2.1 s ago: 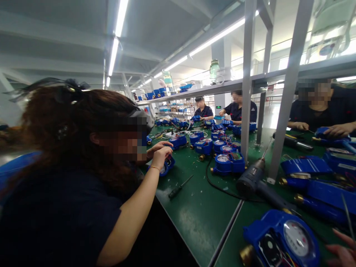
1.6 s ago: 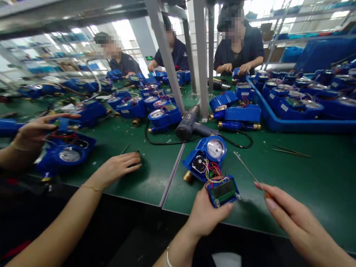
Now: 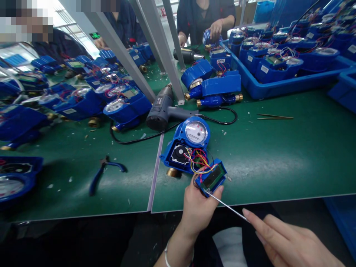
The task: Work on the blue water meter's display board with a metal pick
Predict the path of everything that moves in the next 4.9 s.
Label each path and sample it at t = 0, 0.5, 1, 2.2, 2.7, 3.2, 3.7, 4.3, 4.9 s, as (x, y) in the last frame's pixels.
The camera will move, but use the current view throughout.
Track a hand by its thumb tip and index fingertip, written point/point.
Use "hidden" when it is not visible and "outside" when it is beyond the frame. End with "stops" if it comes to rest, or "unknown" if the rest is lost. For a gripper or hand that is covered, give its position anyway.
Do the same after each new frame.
blue water meter with wired display board: (190, 151) (189, 151) (186, 150) (184, 145) (181, 145) (179, 146) stops
thin metal pick: (229, 208) (229, 208) (229, 210) (224, 207) (222, 204) (221, 203) (225, 201) stops
left hand: (220, 188)/(212, 172) (219, 186)/(211, 171) (218, 183)/(209, 174) (220, 181)/(208, 171) (218, 177)/(207, 168) (219, 176)/(206, 167) (217, 178)/(203, 168) (216, 178)/(205, 173) (216, 177)/(204, 171)
right hand: (271, 238)/(245, 216) (273, 240)/(245, 217) (275, 247)/(243, 219) (255, 239)/(232, 221) (249, 236)/(231, 209) (252, 237)/(232, 207) (269, 235)/(240, 208) (279, 243)/(243, 211) (279, 242)/(243, 209)

